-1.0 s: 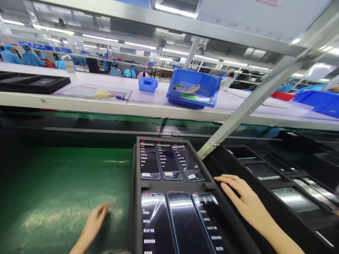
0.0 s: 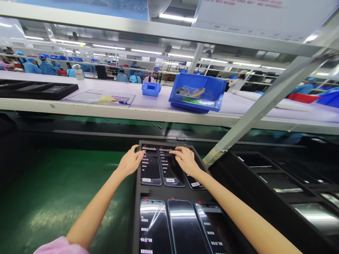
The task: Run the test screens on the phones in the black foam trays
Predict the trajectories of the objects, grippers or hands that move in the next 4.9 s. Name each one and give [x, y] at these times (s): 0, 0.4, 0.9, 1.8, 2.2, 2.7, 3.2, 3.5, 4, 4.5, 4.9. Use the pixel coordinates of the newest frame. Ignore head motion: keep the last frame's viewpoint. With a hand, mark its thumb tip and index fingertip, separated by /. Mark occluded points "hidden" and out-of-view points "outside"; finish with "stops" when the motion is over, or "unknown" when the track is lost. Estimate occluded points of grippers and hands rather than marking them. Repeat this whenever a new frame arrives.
dark Blackview smartphone: [187, 230] [187, 230] [187, 230] [187, 230] [187, 230] [189, 240] [177, 231] [179, 230] [185, 230] [191, 234] [191, 240]
left hand: [143, 153]/[145, 154] [140, 152]/[144, 148] [140, 156]/[142, 151] [145, 217]/[135, 180] [142, 210]/[133, 182] [138, 202]/[135, 181] [137, 153]/[142, 152] [143, 155]/[147, 154] [164, 153]/[165, 155] [184, 155]/[182, 157] [166, 175]/[171, 179]
right hand: [177, 156]/[169, 154] [185, 156]/[176, 154] [195, 160]/[185, 157] [222, 227]/[201, 215] [240, 245]/[218, 229] [183, 246]/[195, 225] [181, 238]/[197, 215] [183, 242]/[197, 217] [182, 242]/[192, 220] [180, 239]/[195, 218] [181, 239]/[195, 220]

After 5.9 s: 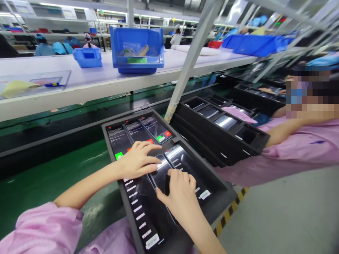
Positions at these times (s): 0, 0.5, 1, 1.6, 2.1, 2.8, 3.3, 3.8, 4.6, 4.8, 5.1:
dark Blackview smartphone: [167, 186] [168, 189] [168, 185] [166, 184] [164, 183] [164, 187] [169, 191] [167, 194] [167, 187] stops
left hand: [159, 168]/[162, 167] [172, 155]/[176, 154] [118, 152]/[119, 130] [147, 143]/[150, 141] [158, 143]/[161, 138] [177, 148]/[184, 145] [180, 147]/[185, 151] [203, 174]/[198, 181] outside/[156, 243] outside outside
right hand: [162, 185]/[168, 177] [162, 185]/[168, 180] [161, 182]/[168, 181] [163, 184]/[167, 181] [155, 188]/[165, 174] [154, 189]/[165, 177] [159, 188]/[167, 181] [157, 188]/[168, 171] [161, 186]/[168, 181] stops

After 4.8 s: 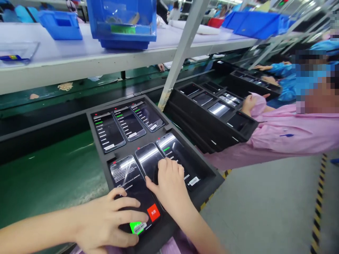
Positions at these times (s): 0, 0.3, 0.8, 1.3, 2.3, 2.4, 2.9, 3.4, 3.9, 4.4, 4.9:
left hand: outside/[136, 242] outside/[139, 242] [94, 139]/[105, 137] [92, 128]/[100, 128] [96, 122]/[90, 114] [96, 122]/[90, 114] [97, 124]/[90, 115] [97, 125]/[89, 115] [97, 125]/[90, 115] [113, 175]/[97, 153] [119, 184]/[101, 157]
right hand: [151, 174]/[158, 170] [151, 173]/[158, 170] [150, 171]/[158, 170] [149, 173]/[159, 168] [147, 111]/[139, 110] [147, 112]/[140, 111] [153, 111]/[145, 110] [149, 119]/[144, 111] [149, 112]/[143, 113] [177, 143]/[168, 142] [185, 151]/[176, 155]

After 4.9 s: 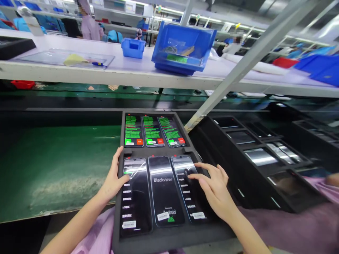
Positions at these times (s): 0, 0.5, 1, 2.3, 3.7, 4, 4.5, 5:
left hand: [128, 175]/[122, 147] [127, 156]/[127, 143] [130, 147]/[131, 142] [124, 128]/[128, 126] [125, 171]/[118, 152] [127, 180]/[115, 153] [127, 176]/[115, 154] [127, 211]/[118, 173]
right hand: [201, 178]/[188, 178] [195, 160]/[184, 158] [173, 143]/[166, 141] [187, 135]/[178, 132] [189, 174]/[182, 162] [197, 178]/[186, 175] [196, 178]/[186, 183] [212, 212]/[198, 216]

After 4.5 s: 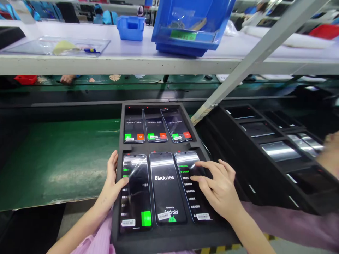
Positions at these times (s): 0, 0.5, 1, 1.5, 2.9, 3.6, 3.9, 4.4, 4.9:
left hand: [127, 174]/[115, 151] [127, 210]/[117, 171] [127, 150]/[129, 138] [132, 141]/[132, 131] [126, 123]/[119, 114] [129, 129]/[119, 114] [129, 128]/[119, 114] [128, 132]/[118, 118] [128, 196]/[117, 157]
right hand: [202, 177]/[190, 181] [218, 215]/[203, 217] [193, 144]/[184, 143] [157, 136]/[153, 137] [173, 124]/[165, 126] [165, 129]/[158, 131] [183, 122]/[174, 128] [190, 128]/[179, 134] [204, 193]/[188, 189]

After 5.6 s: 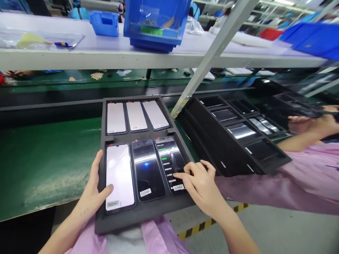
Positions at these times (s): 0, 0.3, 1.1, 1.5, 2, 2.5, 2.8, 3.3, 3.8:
left hand: [113, 179]/[100, 152] [111, 161]/[100, 128] [117, 150]/[124, 123] [118, 151]/[125, 126] [118, 151]/[126, 125] [118, 149]/[126, 122] [119, 149]/[125, 125] [121, 147]/[125, 123] [119, 145]/[122, 121]
right hand: [187, 175]/[174, 177] [178, 164]/[177, 135] [159, 149]/[150, 121] [156, 152]/[144, 122] [159, 149]/[143, 123] [159, 147]/[141, 122] [160, 144]/[143, 123] [161, 144]/[145, 120] [162, 140]/[147, 117]

